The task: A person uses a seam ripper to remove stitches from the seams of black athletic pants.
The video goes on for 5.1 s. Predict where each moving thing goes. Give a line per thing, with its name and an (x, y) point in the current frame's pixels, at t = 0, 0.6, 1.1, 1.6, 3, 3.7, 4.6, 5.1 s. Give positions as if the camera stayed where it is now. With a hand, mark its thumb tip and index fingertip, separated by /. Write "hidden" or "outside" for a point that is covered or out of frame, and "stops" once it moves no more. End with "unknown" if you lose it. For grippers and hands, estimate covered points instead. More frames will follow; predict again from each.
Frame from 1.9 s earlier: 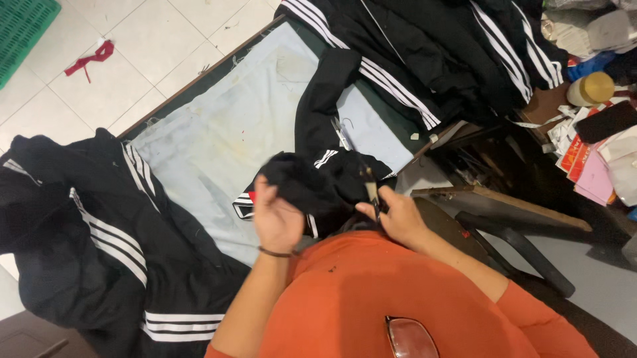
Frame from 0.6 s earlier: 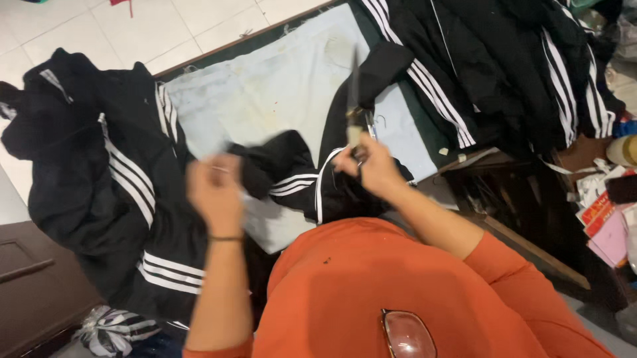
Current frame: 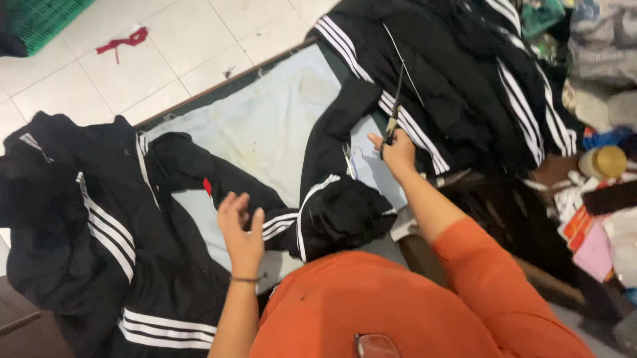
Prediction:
large black-handled scissors: (394, 112) (300, 124) (294, 114) (323, 198) (369, 221) (363, 223) (344, 179) (383, 121)
black athletic garment with white stripes and red patches: (318, 204) (291, 195) (279, 214) (270, 219) (284, 211) (285, 211) (294, 233) (316, 217)
left hand: (259, 210)/(246, 197) (264, 175)/(252, 146) (261, 201)/(263, 198) (267, 218)/(262, 200) (300, 210)/(299, 212) (299, 213)/(297, 216) (313, 213)/(314, 208) (320, 223)/(323, 219)
right hand: (370, 137)/(385, 142) (298, 165)/(303, 152) (297, 157)/(319, 146) (332, 230)/(353, 214) (389, 246)/(397, 231) (384, 249)/(393, 236) (330, 220)/(341, 206) (348, 168)/(358, 159)

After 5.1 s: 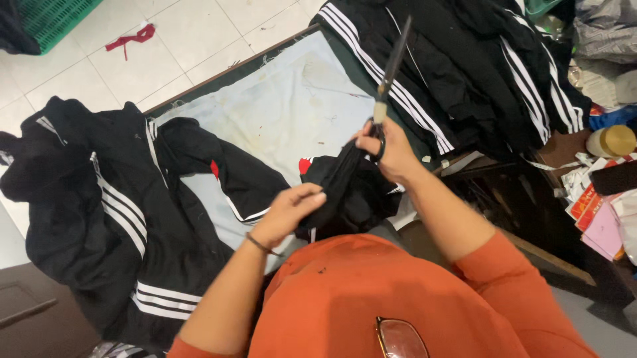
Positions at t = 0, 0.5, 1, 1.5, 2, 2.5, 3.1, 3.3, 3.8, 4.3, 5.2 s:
large black-handled scissors: (383, 93) (353, 131) (395, 122) (413, 184) (409, 186) (425, 194) (398, 91) (352, 82) (356, 84) (393, 108) (361, 91)
black athletic garment with white stripes and red patches: (318, 189) (305, 181) (323, 176) (324, 177) (323, 176) (324, 176) (328, 181) (322, 189) (304, 187) (314, 181) (315, 188)
left hand: (323, 197)/(326, 194) (327, 186)/(330, 179) (356, 168)/(353, 168) (361, 155)/(355, 155) (368, 160)/(362, 157) (367, 160)/(361, 159) (291, 168)/(306, 155) (285, 188)/(293, 179) (291, 175)/(298, 176) (302, 179)/(309, 181) (328, 172)/(328, 178)
right hand: (350, 142)/(360, 133) (332, 185)/(349, 167) (380, 163)/(389, 157) (400, 222)/(429, 217) (401, 222)/(431, 214) (404, 209)/(421, 220) (364, 123)/(378, 125) (346, 126)/(360, 124) (341, 110)/(363, 104) (353, 149)/(375, 138) (341, 144)/(351, 129)

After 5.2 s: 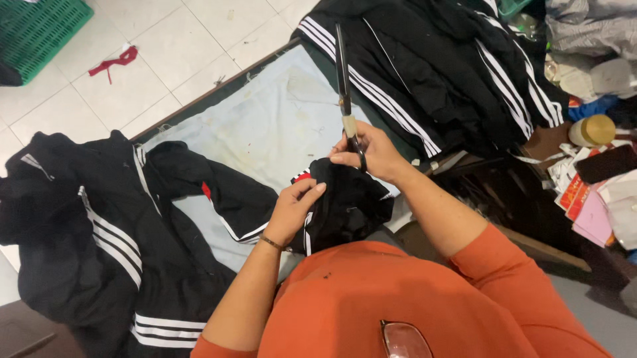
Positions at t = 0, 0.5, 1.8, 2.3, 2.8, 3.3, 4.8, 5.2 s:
large black-handled scissors: (346, 106) (385, 103) (342, 175) (337, 174) (339, 171) (339, 173) (361, 189) (360, 190)
black athletic garment with white stripes and red patches: (309, 204) (320, 199) (291, 191) (292, 187) (297, 183) (299, 182) (298, 190) (299, 192)
left hand: (321, 186)/(322, 192) (314, 168)/(318, 168) (273, 178)/(250, 173) (281, 172)/(279, 165) (291, 171)/(287, 159) (300, 171)/(294, 160) (324, 171)/(320, 161) (326, 174)/(320, 163)
right hand: (331, 160)/(339, 144) (363, 143)/(384, 142) (345, 209)/(366, 191) (343, 205)/(366, 193) (343, 204)/(367, 193) (342, 205)/(367, 197) (359, 223)/(384, 217) (356, 225)/(382, 219)

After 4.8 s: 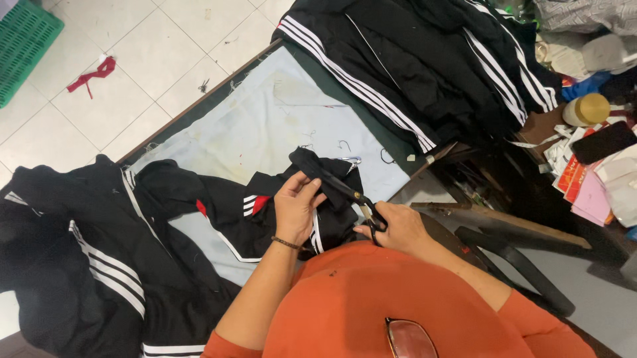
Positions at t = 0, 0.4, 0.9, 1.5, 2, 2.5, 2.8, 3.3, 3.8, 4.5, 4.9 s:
large black-handled scissors: (357, 196) (356, 197) (354, 195) (352, 214) (364, 200) (359, 198) stops
black athletic garment with white stripes and red patches: (294, 204) (294, 205) (290, 206) (289, 211) (306, 204) stops
left hand: (317, 182)/(313, 172) (320, 185)/(313, 173) (327, 190)/(319, 177) (307, 165)/(299, 177) (303, 172)/(282, 147) (305, 181)/(272, 153) (310, 184)/(272, 155) (312, 184)/(273, 156) (315, 188)/(280, 159) (317, 190)/(281, 162) (318, 193)/(282, 166)
right hand: (358, 232)/(383, 223) (356, 233)/(381, 225) (354, 233)/(379, 224) (365, 242)/(379, 232) (368, 227)/(390, 227) (361, 228)/(386, 224) (357, 229)/(383, 224) (357, 230)/(381, 226) (353, 233)/(379, 223) (355, 232)/(381, 227) (356, 225)/(381, 224)

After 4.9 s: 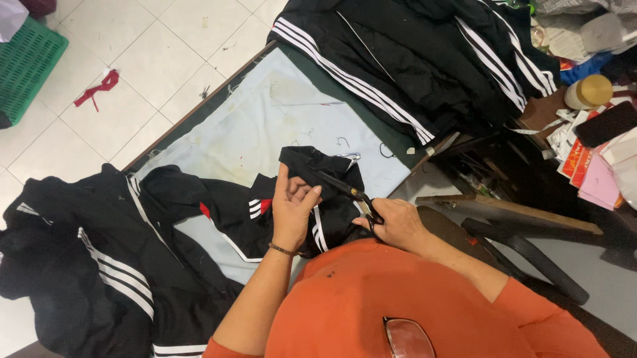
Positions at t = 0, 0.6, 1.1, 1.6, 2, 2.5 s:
large black-handled scissors: (355, 192) (355, 192) (356, 190) (354, 191) (358, 145) (379, 144)
black athletic garment with white stripes and red patches: (309, 206) (302, 205) (293, 206) (293, 206) (284, 207) (284, 208)
left hand: (317, 190)/(280, 165) (320, 191)/(283, 166) (324, 196)/(291, 168) (325, 196)/(292, 167) (335, 214)/(324, 182) (312, 214)/(273, 186)
right hand: (357, 221)/(381, 218) (354, 225)/(379, 220) (356, 226)/(382, 218) (354, 224)/(379, 219) (332, 189)/(345, 175) (388, 169)/(396, 162)

